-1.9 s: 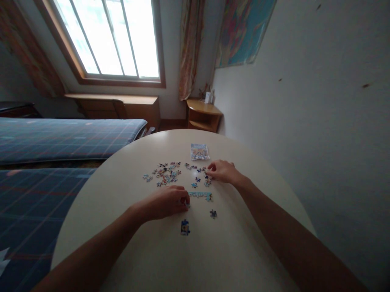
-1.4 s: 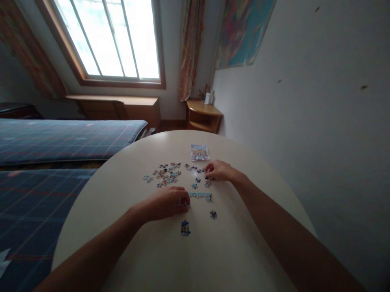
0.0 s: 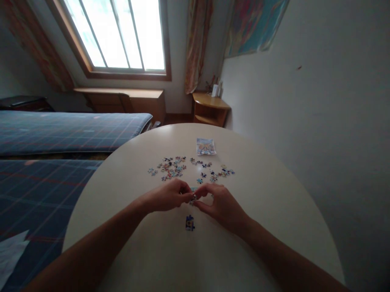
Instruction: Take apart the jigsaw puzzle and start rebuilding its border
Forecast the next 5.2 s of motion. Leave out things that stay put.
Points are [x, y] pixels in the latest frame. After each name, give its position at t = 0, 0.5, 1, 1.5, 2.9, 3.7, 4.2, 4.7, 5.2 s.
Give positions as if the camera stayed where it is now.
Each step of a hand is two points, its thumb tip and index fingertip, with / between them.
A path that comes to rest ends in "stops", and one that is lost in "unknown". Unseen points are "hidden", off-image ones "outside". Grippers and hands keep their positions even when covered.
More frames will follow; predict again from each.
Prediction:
black and cream patterned puzzle piece: [194, 197] [192, 205] [192, 206] [191, 206] [190, 211] stops
left hand: [196, 196]/[187, 203] [188, 198]/[186, 200] [188, 198]/[187, 198] [187, 198]/[187, 199] [170, 177]/[167, 177] [167, 170]/[165, 168] [168, 170]/[166, 169] stops
right hand: [195, 202]/[195, 198] [196, 211]/[193, 206] [195, 211]/[194, 205] [194, 211]/[194, 206] [189, 225]/[192, 211] [195, 211]/[188, 205] [232, 174]/[230, 171] [225, 175]/[223, 170] [221, 177]/[218, 172]

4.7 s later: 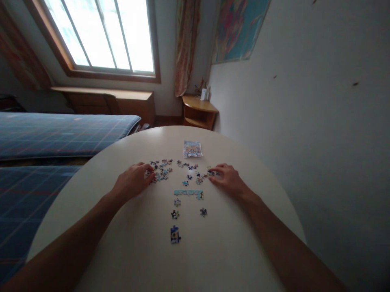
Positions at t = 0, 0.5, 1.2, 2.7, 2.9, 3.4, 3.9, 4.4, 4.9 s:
dark blue corner puzzle piece: [190, 167] [190, 167] [190, 167] [187, 165] [186, 165] [189, 172] [210, 229] [211, 235] [212, 238]
left hand: [154, 174]/[153, 173] [156, 174]/[154, 173] [166, 174]/[163, 161] [171, 184]/[170, 163] [180, 209]/[182, 175] [179, 222]/[186, 182] [176, 233]/[187, 184] unknown
right hand: [210, 176]/[209, 171] [207, 178]/[204, 173] [200, 173]/[200, 167] [187, 165]/[188, 164] [187, 167]/[188, 166] [191, 172]/[189, 173] [213, 230]/[210, 231] [214, 231]/[212, 232] [221, 184]/[220, 184]

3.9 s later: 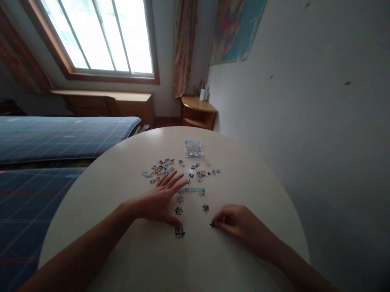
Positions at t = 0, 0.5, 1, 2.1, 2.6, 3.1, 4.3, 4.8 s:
dark blue corner puzzle piece: [213, 225] [213, 230] stops
greenish multicolored puzzle piece: hidden hidden hidden hidden hidden [155, 168] [175, 186] [179, 198]
right hand: [216, 225]/[213, 226] [217, 226]/[215, 227] [222, 181]/[221, 182] [217, 170]/[214, 170] [217, 170]/[214, 170] [217, 170]/[214, 170] [198, 179]/[197, 180] [184, 200]/[181, 200]

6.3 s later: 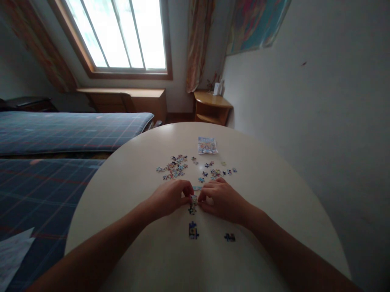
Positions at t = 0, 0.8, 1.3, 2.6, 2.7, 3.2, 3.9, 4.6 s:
left hand: [189, 200]/[191, 198] [189, 199]/[190, 195] [192, 201]/[194, 198] [163, 165]/[163, 165] [168, 164]/[167, 163] [166, 162]/[166, 164] [163, 158]/[163, 155] [164, 159]/[166, 155]
right hand: [201, 203]/[201, 204] [201, 204]/[201, 204] [201, 202]/[198, 201] [198, 202]/[199, 201] [199, 200]/[200, 200] [200, 199]/[201, 200] [205, 191]/[205, 192] [211, 185]/[209, 186]

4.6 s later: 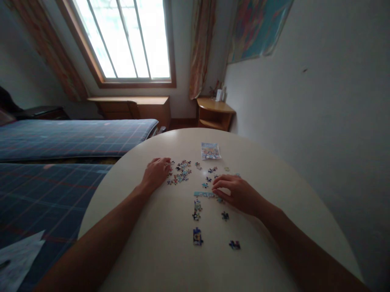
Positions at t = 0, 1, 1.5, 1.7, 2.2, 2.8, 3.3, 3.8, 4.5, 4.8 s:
left hand: [168, 165]/[171, 161] [158, 168]/[159, 168] [160, 171]/[160, 170] [161, 171]/[161, 171] [173, 176]/[173, 177] [181, 178]/[181, 177] [188, 180]/[189, 180] [184, 178]/[188, 175] [190, 182]/[195, 179] [195, 194]/[210, 190]
right hand: [214, 191]/[213, 192] [217, 189]/[215, 190] [217, 189]/[216, 190] [217, 189]/[216, 190] [219, 188]/[217, 188] [228, 176]/[227, 167] [231, 169]/[228, 169] [229, 173]/[227, 170] stops

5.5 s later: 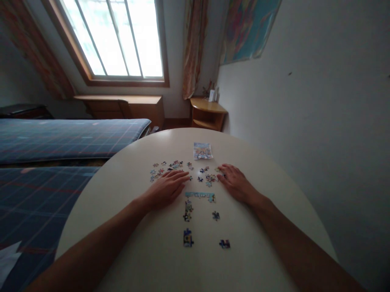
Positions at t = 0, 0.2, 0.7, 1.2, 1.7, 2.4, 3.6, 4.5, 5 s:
black and cream patterned puzzle piece: [187, 217] [187, 217] [187, 217] [187, 217] [187, 217] [187, 217] [189, 219] [187, 228] [187, 228]
tan multicolored puzzle piece: [210, 178] [210, 178] [210, 178] [210, 178] [212, 179] [214, 180] [213, 184] [193, 213] [188, 217]
left hand: [183, 185]/[191, 179] [181, 183]/[187, 176] [180, 180]/[184, 176] [180, 181]/[185, 177] [180, 181]/[184, 177] [181, 182]/[188, 179] [188, 219]/[193, 183] [184, 228]/[192, 186] unknown
right hand: [218, 175]/[217, 169] [218, 175]/[217, 169] [211, 179]/[208, 174] [212, 180]/[209, 178] [214, 179]/[214, 180] [217, 182]/[214, 179] [214, 186]/[213, 183] [194, 214]/[196, 213] [190, 220]/[191, 218]

